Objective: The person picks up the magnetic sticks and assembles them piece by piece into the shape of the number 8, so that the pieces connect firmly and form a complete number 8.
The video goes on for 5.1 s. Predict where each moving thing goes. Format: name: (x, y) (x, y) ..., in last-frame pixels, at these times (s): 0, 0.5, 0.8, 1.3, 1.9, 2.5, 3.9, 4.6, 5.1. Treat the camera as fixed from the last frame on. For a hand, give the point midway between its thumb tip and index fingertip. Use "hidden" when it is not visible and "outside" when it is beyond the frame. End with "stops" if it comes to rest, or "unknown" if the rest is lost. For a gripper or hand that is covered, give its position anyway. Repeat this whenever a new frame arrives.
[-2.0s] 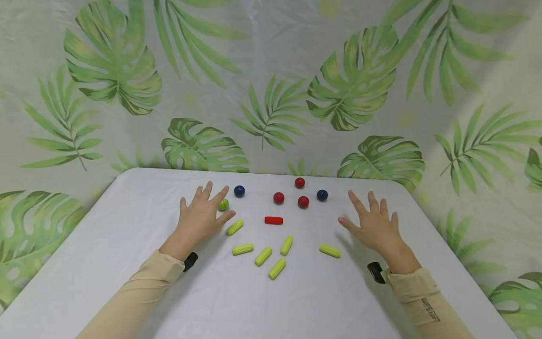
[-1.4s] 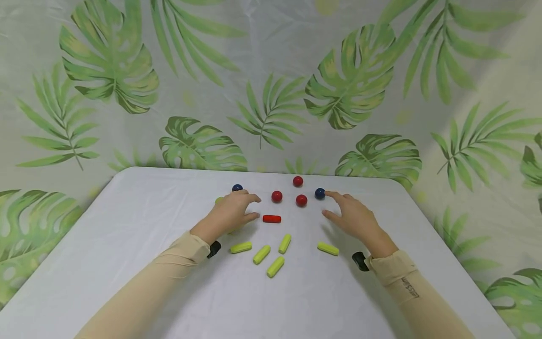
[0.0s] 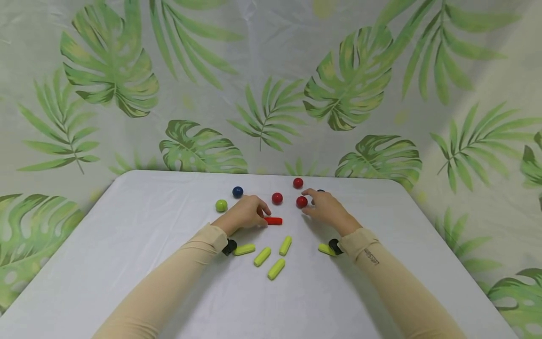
red magnetic stick: (274, 221) (274, 220) (274, 220) (274, 213) (283, 209) stops
left hand: (272, 221) (273, 220) (273, 221) (273, 215) (281, 210) (285, 210) (285, 211) (277, 196) (279, 190)

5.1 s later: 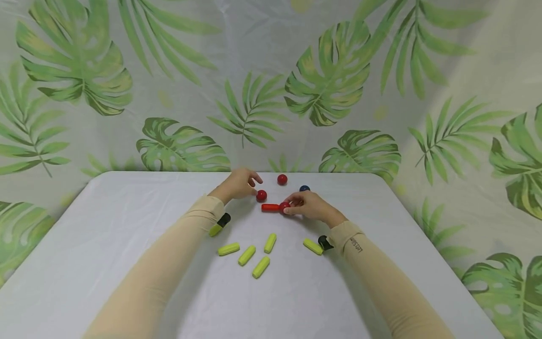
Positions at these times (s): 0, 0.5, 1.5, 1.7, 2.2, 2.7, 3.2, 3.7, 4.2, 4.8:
red magnetic ball: (261, 196) (261, 195) (258, 197) (255, 198) (255, 203) stops
left hand: (263, 188) (266, 195) (263, 198) (261, 198) (260, 203) stops

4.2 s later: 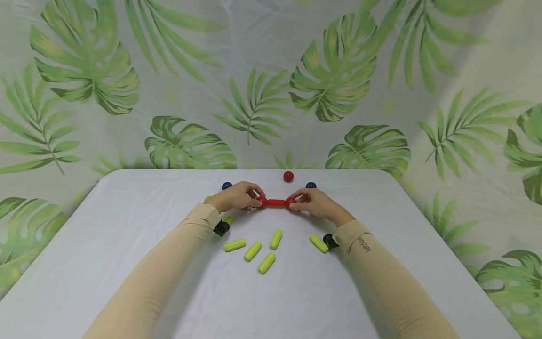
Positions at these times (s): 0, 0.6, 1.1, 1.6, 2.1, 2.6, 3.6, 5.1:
right hand: (293, 202) (296, 202) (300, 203) (291, 214) (282, 227) (278, 235) stops

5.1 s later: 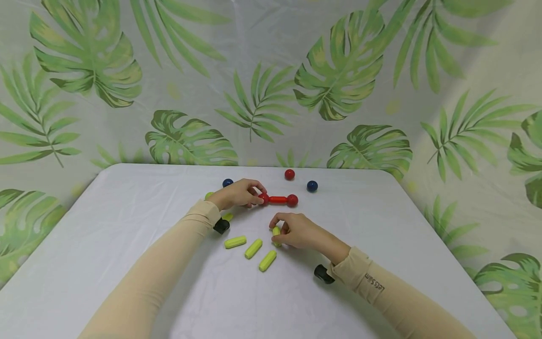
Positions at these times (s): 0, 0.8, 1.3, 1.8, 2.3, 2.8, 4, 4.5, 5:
yellow-green magnetic stick: (276, 235) (276, 235) (276, 236) (270, 226) (265, 217) (264, 215) stops
right hand: (275, 234) (279, 234) (278, 234) (275, 225) (268, 217) (267, 215) (265, 210) stops

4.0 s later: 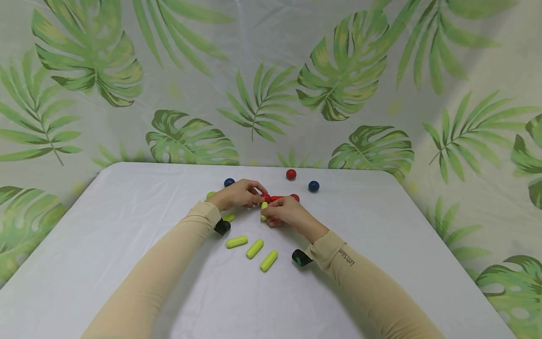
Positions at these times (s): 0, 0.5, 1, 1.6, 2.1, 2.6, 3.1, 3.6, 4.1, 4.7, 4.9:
right hand: (267, 211) (268, 211) (268, 211) (271, 212) (282, 207) (299, 195) (316, 186) (323, 185) (321, 186) (316, 185) (314, 187)

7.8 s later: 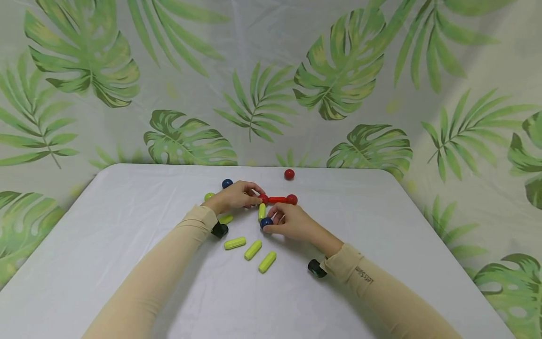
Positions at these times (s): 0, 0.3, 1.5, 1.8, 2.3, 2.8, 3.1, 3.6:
left hand: (267, 199) (267, 198) (266, 196) (266, 195) (267, 203) (267, 220) stops
right hand: (271, 224) (268, 225) (267, 222) (270, 221) (273, 230) (273, 252) (273, 254) (275, 256)

